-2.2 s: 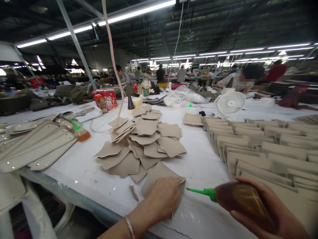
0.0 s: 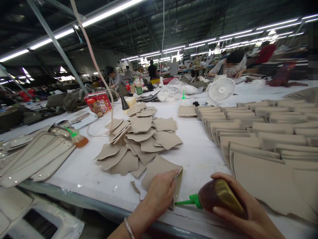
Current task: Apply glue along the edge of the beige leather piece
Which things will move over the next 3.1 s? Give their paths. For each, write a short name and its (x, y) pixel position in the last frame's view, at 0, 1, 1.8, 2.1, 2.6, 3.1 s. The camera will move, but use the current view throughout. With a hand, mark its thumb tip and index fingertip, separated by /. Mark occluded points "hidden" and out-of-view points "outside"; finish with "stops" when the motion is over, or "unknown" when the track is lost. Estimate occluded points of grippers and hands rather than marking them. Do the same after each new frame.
amber glue bottle with green nozzle: (219, 198) (221, 188) (222, 184) (222, 185) (224, 187) (223, 184)
right hand: (214, 196)/(214, 176) (216, 191)/(218, 171) (214, 183)/(219, 167) (215, 186)/(220, 170) (216, 186)/(222, 170) (217, 185)/(223, 171)

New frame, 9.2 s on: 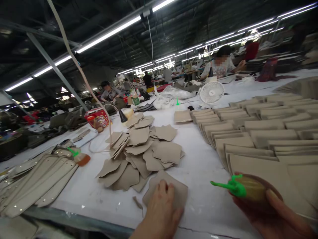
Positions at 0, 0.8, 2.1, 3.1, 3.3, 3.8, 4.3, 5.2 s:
amber glue bottle with green nozzle: (252, 193) (247, 192) (217, 180) (220, 195) (218, 203) (221, 206) (223, 214) (220, 198)
left hand: (177, 210)/(174, 192) (172, 186)/(179, 186) (175, 191)/(184, 190) (175, 191)/(183, 186) stops
right hand: (262, 189)/(247, 178) (241, 192)/(242, 171) (210, 183)/(215, 166) (213, 198)/(214, 176) (212, 202)/(213, 180) (215, 211)/(214, 186) (217, 215)/(216, 188) (215, 200)/(217, 178)

